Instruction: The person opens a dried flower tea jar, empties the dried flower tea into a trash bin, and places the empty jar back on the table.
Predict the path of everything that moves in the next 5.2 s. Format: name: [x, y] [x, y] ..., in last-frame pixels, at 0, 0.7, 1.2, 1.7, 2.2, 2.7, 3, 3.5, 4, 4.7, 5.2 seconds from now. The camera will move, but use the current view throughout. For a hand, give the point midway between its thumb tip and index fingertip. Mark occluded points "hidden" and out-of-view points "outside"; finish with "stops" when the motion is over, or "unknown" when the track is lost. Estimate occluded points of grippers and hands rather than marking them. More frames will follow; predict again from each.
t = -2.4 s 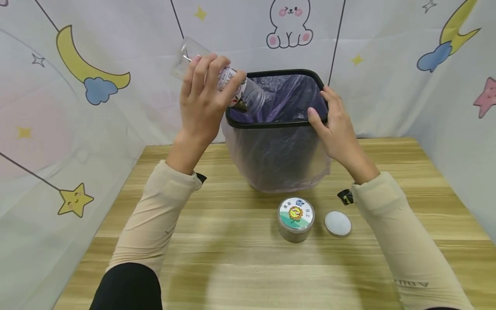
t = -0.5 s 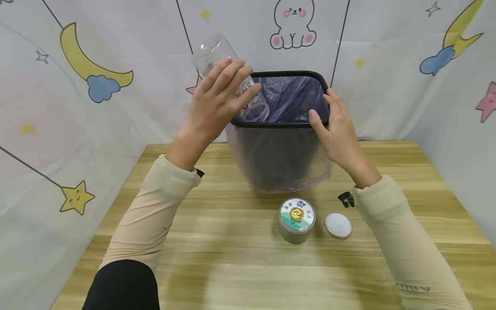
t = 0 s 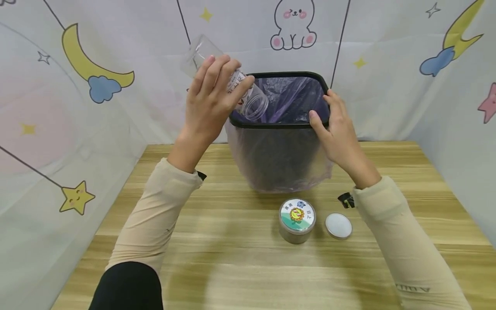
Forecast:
tall clear jar with floral label: [226, 78] [212, 85] [211, 92] [207, 97] [206, 118] [207, 145] [210, 165] [213, 185] [214, 194] [212, 201] [212, 201]
left hand: [235, 77] [215, 74] [209, 89] [204, 100] [204, 122] [209, 148] [213, 166] [216, 185] [217, 194] [215, 198] [215, 198]
right hand: [312, 104] [312, 103] [313, 103] [315, 102] [337, 104] [343, 125] [338, 138] [328, 159] [320, 172] [317, 181] [316, 183]

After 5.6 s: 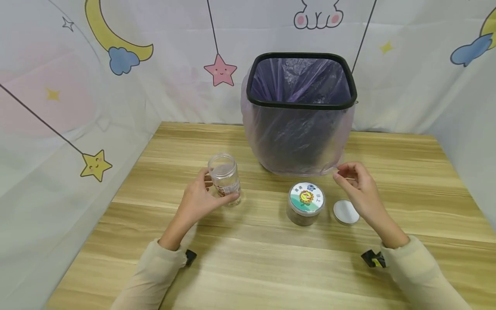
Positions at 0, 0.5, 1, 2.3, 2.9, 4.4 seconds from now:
left hand: [222, 181] [219, 206] [243, 215] [295, 199] [295, 201] [302, 200]
right hand: [331, 171] [330, 173] [329, 175] [313, 183] [294, 197] [295, 192]

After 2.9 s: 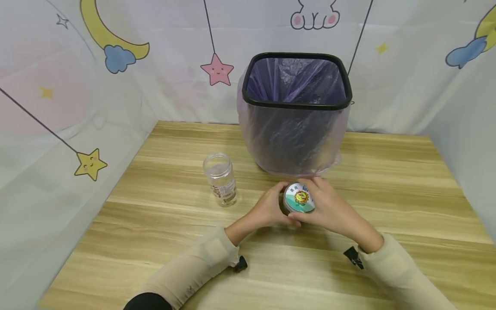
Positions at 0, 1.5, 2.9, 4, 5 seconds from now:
short clear jar of dried flower tea: [296, 206] [295, 202] [287, 189] [286, 190] [286, 194]
white and teal lid with sun picture: [301, 198] [304, 191] [300, 180] [299, 184] [297, 187]
left hand: [291, 202] [297, 200] [294, 191] [291, 192] [288, 199]
right hand: [289, 197] [290, 192] [286, 184] [285, 188] [284, 192]

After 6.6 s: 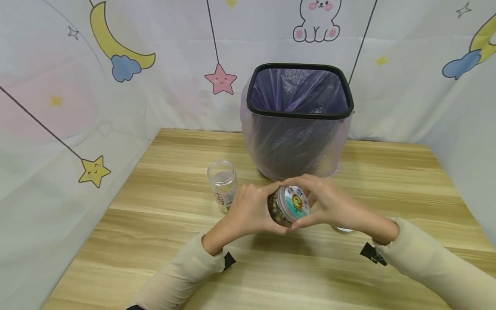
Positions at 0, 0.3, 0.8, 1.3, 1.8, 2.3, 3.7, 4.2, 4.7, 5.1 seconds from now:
right hand: [282, 205] [281, 210] [279, 210] [278, 196] [280, 195] [282, 199] [280, 203] [279, 210] [278, 211] [278, 205]

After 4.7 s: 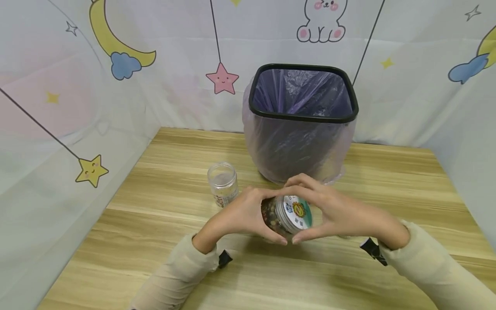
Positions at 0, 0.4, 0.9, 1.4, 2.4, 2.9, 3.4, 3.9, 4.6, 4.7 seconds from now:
white and teal lid with sun picture: [298, 211] [300, 210] [300, 212] [301, 213] [312, 208] [318, 213] [312, 219] [309, 223] stops
left hand: [283, 220] [285, 217] [285, 218] [286, 221] [280, 221] [276, 221] [276, 221] stops
right hand: [280, 216] [280, 209] [283, 215] [287, 221] [299, 212] [303, 215] [297, 220] [294, 222] stops

